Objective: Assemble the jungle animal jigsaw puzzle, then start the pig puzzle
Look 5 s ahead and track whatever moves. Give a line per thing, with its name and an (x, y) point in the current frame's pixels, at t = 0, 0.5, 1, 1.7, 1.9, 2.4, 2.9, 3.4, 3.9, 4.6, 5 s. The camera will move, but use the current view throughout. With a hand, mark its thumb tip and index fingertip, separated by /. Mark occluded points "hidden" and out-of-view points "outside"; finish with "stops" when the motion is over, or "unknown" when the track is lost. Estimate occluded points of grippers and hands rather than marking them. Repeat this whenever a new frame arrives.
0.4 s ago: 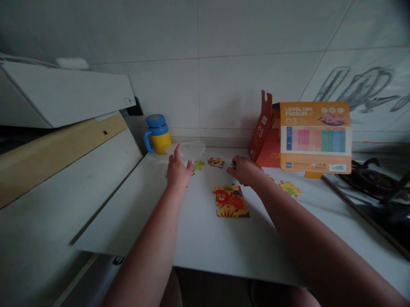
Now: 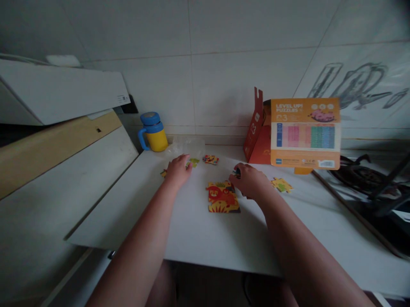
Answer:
light blue elephant puzzle piece: hidden hidden hidden hidden hidden hidden hidden (216, 177) (213, 182) (202, 193) (199, 198)
blue and cream puzzle piece: hidden hidden hidden hidden hidden hidden hidden hidden (208, 173) (205, 179) (200, 181)
green and cream puzzle piece: hidden hidden hidden hidden hidden hidden hidden hidden (239, 185) (225, 177) (219, 182)
orange tiger puzzle piece: (211, 159) (214, 159) (215, 158) (204, 176) stops
left hand: (189, 164)/(189, 156) (210, 164)/(213, 160) (217, 163)/(213, 160) (217, 164)/(213, 161) (216, 165)/(211, 163) (222, 167)/(220, 161) (209, 177)/(208, 178) (214, 176)/(210, 181) (208, 180)/(203, 182) (202, 186)/(195, 185) (198, 184)/(193, 185)
right hand: (232, 175)/(236, 171) (233, 176)/(237, 172) (232, 177)/(237, 172) (232, 177)/(238, 174) (233, 177)/(238, 173) (236, 172)/(242, 169) (229, 176)/(233, 175) (225, 171)/(228, 174) (245, 182)/(238, 179) (234, 165)/(238, 163) (236, 169)/(238, 166)

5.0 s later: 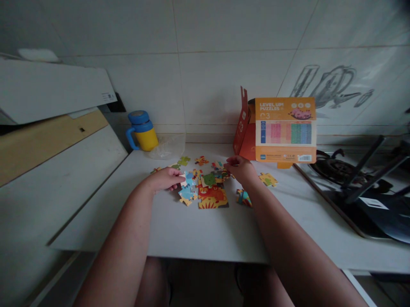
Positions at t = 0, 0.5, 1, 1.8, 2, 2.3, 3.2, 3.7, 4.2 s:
assembled lion puzzle section: (212, 195) (212, 195) (212, 195) (212, 195) (212, 195) (212, 195) (212, 195) (207, 202) (210, 206)
light blue elephant puzzle piece: (188, 194) (188, 194) (188, 194) (188, 194) (188, 190) (181, 182) hidden hidden hidden
blue and cream puzzle piece: (188, 179) (152, 163) (152, 166) (141, 169) stops
left hand: (188, 182)/(183, 183) (154, 164)/(151, 167) (157, 170)/(152, 167) (194, 194)/(192, 183) (191, 200)/(193, 189) (183, 186)/(183, 181) (193, 178)/(193, 172) (200, 185)/(199, 185) (202, 195)/(201, 191)
right hand: (225, 166)/(227, 163) (234, 162)/(234, 161) (223, 169)/(223, 162) (215, 184)/(211, 174) (220, 178)/(217, 168) (238, 168)/(236, 164) (219, 176)/(217, 173) (226, 181)/(220, 183) (220, 181)/(211, 179)

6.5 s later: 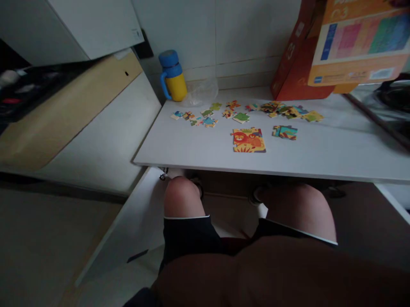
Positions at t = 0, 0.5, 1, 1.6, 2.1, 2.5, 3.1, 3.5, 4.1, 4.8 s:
teal and orange puzzle piece: (288, 133) (288, 133) (287, 131) (254, 127) (228, 119) (223, 124) (236, 135) (227, 130) (219, 132) (219, 132)
blue and yellow giraffe puzzle piece: hidden hidden hidden (279, 108) (282, 126) (277, 125) hidden hidden (283, 109) (283, 109)

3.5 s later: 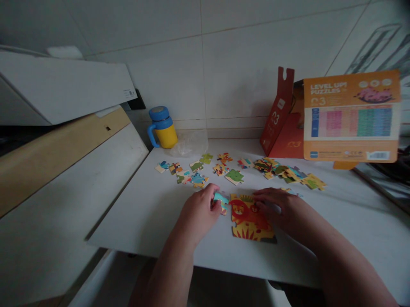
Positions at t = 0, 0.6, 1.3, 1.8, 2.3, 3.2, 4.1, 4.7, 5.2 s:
teal and orange puzzle piece: (221, 201) (212, 200) (210, 199) (209, 198) (210, 198) (210, 199) (212, 200) (231, 204) (232, 205)
blue and yellow giraffe puzzle piece: hidden (291, 194) (291, 194) (293, 195) (287, 193) (271, 197) (276, 192) (271, 193) (266, 197)
left hand: (216, 203)/(221, 192) (208, 200)/(209, 190) (208, 198)/(208, 192) (209, 197)/(208, 192) (210, 197)/(208, 192) (209, 197)/(208, 192) (211, 196)/(210, 186) (229, 204)/(226, 196) (230, 205)/(226, 196)
right hand: (260, 202)/(252, 201) (263, 202)/(255, 201) (281, 190)/(277, 191) (290, 197)/(296, 188) (279, 196)/(280, 188) (269, 199)/(262, 197) (269, 196)/(266, 189) (271, 190)/(268, 191) (271, 191)/(264, 194)

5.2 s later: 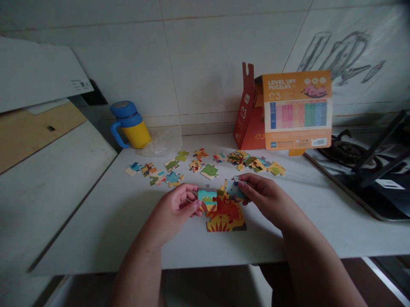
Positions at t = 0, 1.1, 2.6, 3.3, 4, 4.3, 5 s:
teal and orange puzzle piece: (208, 200) (200, 196) (190, 193) stops
blue and yellow giraffe puzzle piece: (233, 190) (249, 191) (266, 194) stops
yellow, green and red puzzle piece: hidden hidden (237, 157) (237, 157) (242, 159) (241, 159) (241, 181)
left hand: (201, 202)/(199, 193) (195, 197)/(194, 188) (186, 194)/(186, 190) stops
right hand: (238, 183)/(234, 186) (250, 186)/(246, 189) (259, 169)/(259, 163) (255, 170)/(254, 159) (243, 167)/(243, 161) (239, 164)/(245, 162) (239, 162)/(244, 156)

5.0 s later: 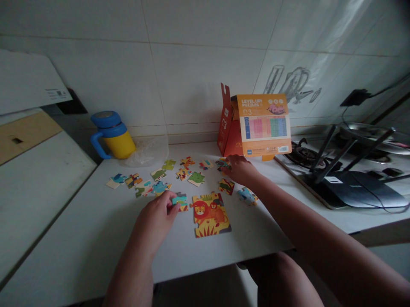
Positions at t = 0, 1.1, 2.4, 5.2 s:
right hand: (223, 169)/(227, 163) (249, 165)/(250, 157) (236, 172)/(239, 166) (249, 196)/(247, 208)

